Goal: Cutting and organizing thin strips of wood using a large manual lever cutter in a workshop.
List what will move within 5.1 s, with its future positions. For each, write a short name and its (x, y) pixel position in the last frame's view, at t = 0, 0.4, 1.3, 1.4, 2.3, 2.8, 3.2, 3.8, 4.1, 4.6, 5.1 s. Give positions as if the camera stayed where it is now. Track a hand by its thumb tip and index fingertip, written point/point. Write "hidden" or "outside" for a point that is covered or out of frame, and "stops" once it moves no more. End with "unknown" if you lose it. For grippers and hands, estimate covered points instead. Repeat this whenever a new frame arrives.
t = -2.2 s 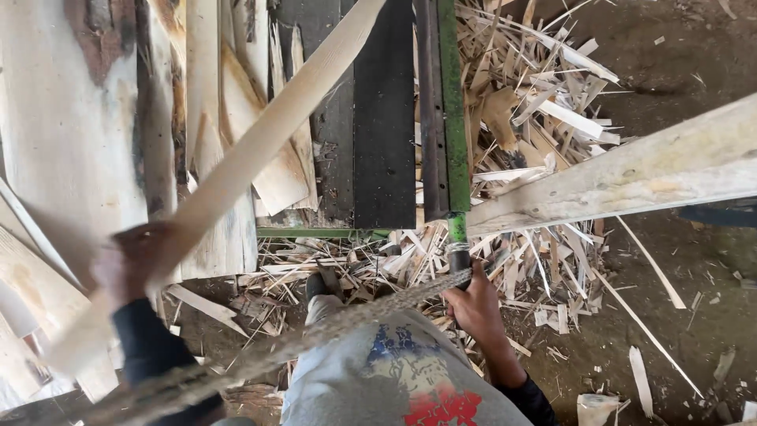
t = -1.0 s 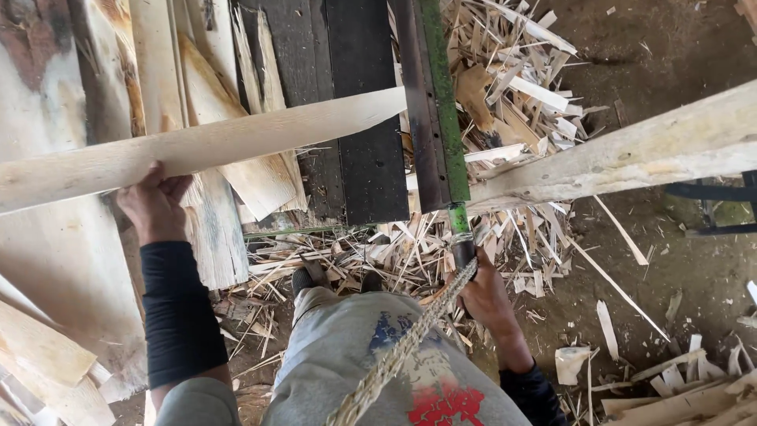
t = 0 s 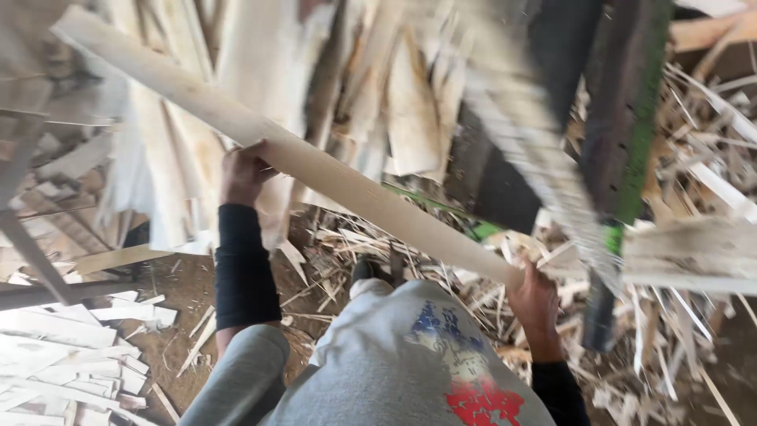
green lever cutter blade with handle: (625, 112) (625, 112) (625, 112) (625, 112) (625, 112) (590, 140) (611, 113) (558, 143) (579, 121) (583, 110) (584, 109)
long pale veneer strip with tapered end: (290, 154) (134, 66) (241, 90) stops
yellowish veneer strip with red knot: (376, 59) (376, 59) outside outside (419, 55) (382, 48) (364, 93) (375, 105) (383, 71) (427, 104) (386, 122)
left hand: (258, 142)/(264, 144) (144, 33)/(141, 36) (260, 203)/(250, 187) (259, 211)/(252, 198) (405, 105)/(420, 113) (423, 125)/(428, 123) (429, 126)/(428, 125) (439, 135)/(437, 135) (433, 127)/(432, 127) (380, 171)/(376, 162) (300, 149)/(295, 145)
right hand: (508, 282)/(525, 256) (304, 224)/(304, 216) (345, 111)/(370, 103) (356, 102)/(376, 94) (448, 287)/(436, 269) (554, 287)/(557, 282) (539, 301)/(562, 267) (494, 307)/(512, 286) (503, 298)/(525, 287) (519, 312)/(540, 288) (520, 307)/(547, 280)

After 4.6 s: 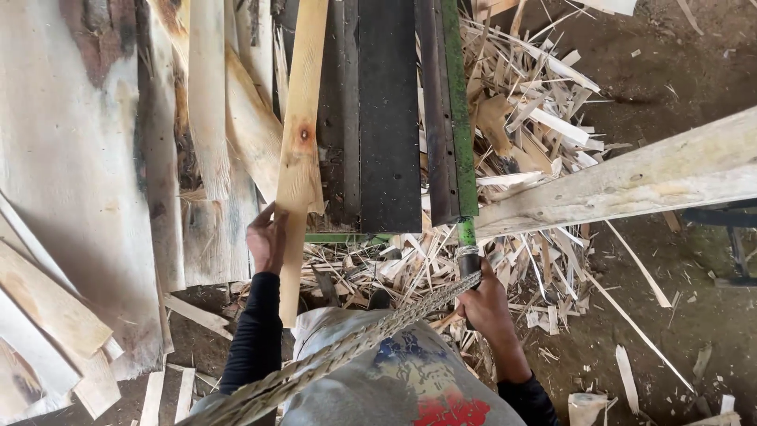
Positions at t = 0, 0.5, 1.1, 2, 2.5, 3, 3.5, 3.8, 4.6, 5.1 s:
green lever cutter blade with handle: (447, 112) (448, 114) (447, 118) (462, 128) (439, 127) (453, 109) (447, 77) stops
yellowish veneer strip with red knot: (302, 136) (267, 172) (210, 182) (208, 131) (200, 139) (85, 171) outside outside outside outside
narrow plain whitish veneer strip: (208, 83) (208, 83) (208, 83) (208, 83) (208, 83) (208, 83) (208, 83) (208, 83) (37, 40) (310, 124)
left hand: (283, 212)/(274, 203) (183, 229)/(175, 226) (228, 169)/(237, 163) (218, 130)/(221, 126) (232, 138)/(234, 130) (142, 161)/(142, 155) outside outside (190, 200)/(192, 185) (335, 215)/(332, 193)
right hand: (464, 293)/(471, 263) (463, 291)/(475, 256) (457, 284)/(472, 266) (482, 281)/(493, 262) (450, 279)/(462, 263) (466, 278)/(476, 270) (279, 263)/(275, 243) (167, 264)/(162, 234) (263, 189)/(275, 176) (375, 279)/(368, 279)

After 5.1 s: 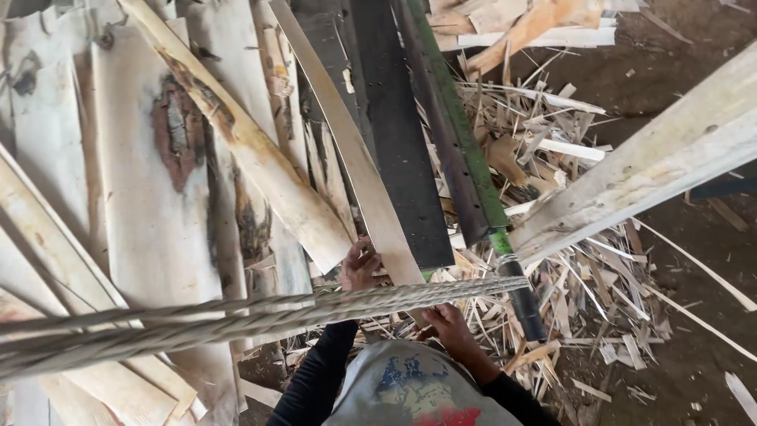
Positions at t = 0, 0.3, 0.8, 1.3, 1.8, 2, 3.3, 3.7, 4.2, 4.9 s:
green lever cutter blade with handle: (452, 130) (452, 130) (452, 130) (452, 149) (451, 160) (450, 172) (454, 187) (445, 193) (459, 194) (436, 127)
narrow plain whitish veneer strip: (352, 160) (399, 153) (413, 146) (406, 138) (416, 147) (416, 160) (417, 175) (417, 174) (420, 186) (409, 205)
left hand: (377, 256)/(371, 239) (407, 258)/(400, 243) (426, 260)/(412, 239) (418, 236)/(399, 204) (428, 225)/(407, 196) (424, 225)/(406, 196) (417, 217)/(400, 189) (419, 218)/(398, 191) (412, 233)/(407, 213) (412, 268)/(412, 267)
right hand: (425, 309)/(419, 313) (448, 316)/(443, 323) (456, 322)/(453, 325) (509, 263)/(489, 262) (504, 314)/(503, 273) (497, 318)/(497, 274) (492, 294)/(507, 265) (465, 298)/(480, 271) (503, 298)/(498, 288) (449, 296)/(446, 291)

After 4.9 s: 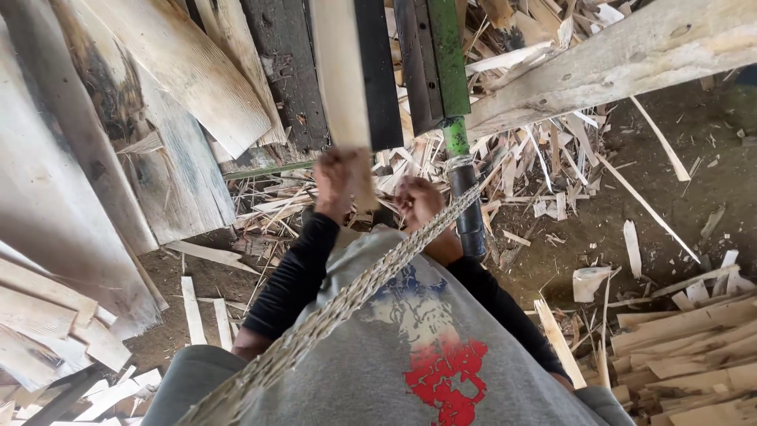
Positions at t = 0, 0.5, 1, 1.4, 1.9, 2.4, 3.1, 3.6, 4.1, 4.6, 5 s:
narrow plain whitish veneer strip: (341, 71) (274, 14) (18, 66) outside outside stops
wide veneer strip with dark and orange stains: (177, 59) (177, 59) (177, 59) (177, 59) (177, 59) outside outside outside (100, 34) (245, 53) (235, 46)
left hand: (360, 155)/(360, 153) (320, 151)/(317, 144) (249, 235)/(241, 223) (176, 290)/(148, 287) (147, 272)/(100, 274) (196, 235)/(179, 217) (235, 220)/(227, 210) (248, 225)/(252, 218) (239, 156)/(249, 159) (303, 171)/(271, 147) (277, 182)/(258, 155)
right hand: (401, 189)/(399, 184) (414, 218)/(414, 206) (354, 215)/(350, 206) (284, 171)/(278, 140) (233, 151)/(248, 108) (230, 149)/(247, 95) (235, 146)/(244, 83) (224, 115)/(244, 88) (292, 188)/(299, 188) (321, 197)/(321, 184) (339, 199)/(335, 185)

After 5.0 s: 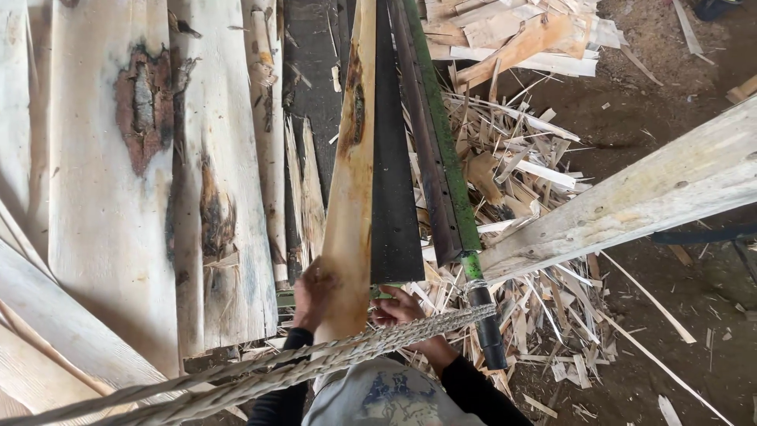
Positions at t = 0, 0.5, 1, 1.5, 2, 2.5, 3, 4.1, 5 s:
green lever cutter blade with handle: (434, 136) (437, 151) (429, 172) (459, 170) (433, 173) (434, 179) stops
wide veneer strip with dark and orange stains: (352, 178) (320, 268) (336, 211) (349, 205) (317, 206) (352, 236) (371, 246) (358, 222) (350, 222)
left hand: (335, 281)/(321, 259) (263, 339)/(264, 309) (274, 207)/(283, 199) (287, 197)/(287, 190) (280, 212)/(282, 206) (340, 264)/(336, 255) (365, 278)/(354, 263) (340, 241)/(347, 248) (367, 211)/(339, 201)
right hand: (388, 297)/(383, 287) (491, 308)/(476, 276) (451, 313)/(464, 273) (494, 303)/(504, 278) (449, 314)/(462, 296) (458, 305)/(469, 296) (393, 301)/(389, 298) (391, 297)/(397, 286) (396, 299)/(395, 287)

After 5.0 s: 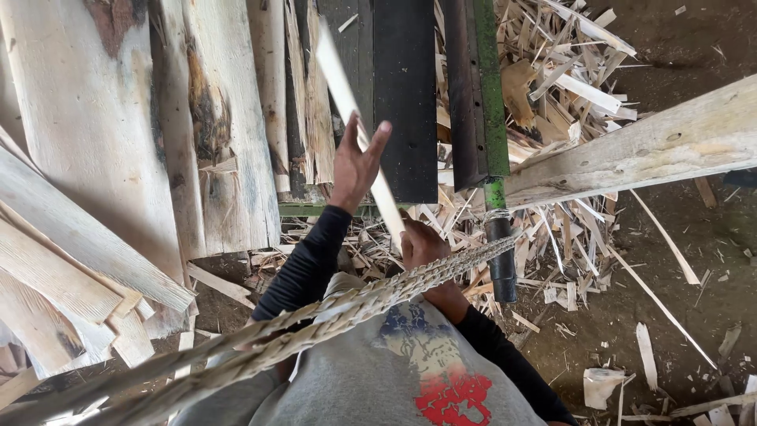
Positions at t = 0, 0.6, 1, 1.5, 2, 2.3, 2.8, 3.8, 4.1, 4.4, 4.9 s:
green lever cutter blade with handle: (475, 95) (475, 95) (475, 95) (475, 95) (472, 105) (458, 108) (447, 106) (448, 108) (444, 105) (447, 104) (435, 106)
wide veneer strip with dark and orange stains: (361, 142) (365, 143) (390, 160) (419, 168) (416, 124) (412, 117) (410, 115) (383, 128) (346, 158) (325, 133) (339, 121)
left hand: (382, 131)/(350, 115) (345, 120)/(344, 112) (363, 118)/(357, 110) (403, 219)/(391, 186) (401, 175)/(390, 138) (400, 157)/(393, 125) (399, 152)/(393, 121) (361, 169)/(357, 152) (299, 173)/(315, 158) (287, 122)/(310, 116) (308, 108)/(331, 106)
right hand: (403, 232)/(403, 220) (399, 245)/(404, 216) (421, 241)/(430, 229) (436, 225)/(444, 213) (473, 273)/(498, 209) (471, 265)/(493, 215) (464, 260)/(486, 212) (464, 259)/(485, 219) (470, 260)/(489, 209) (474, 259)/(498, 214) (443, 257)/(456, 234)

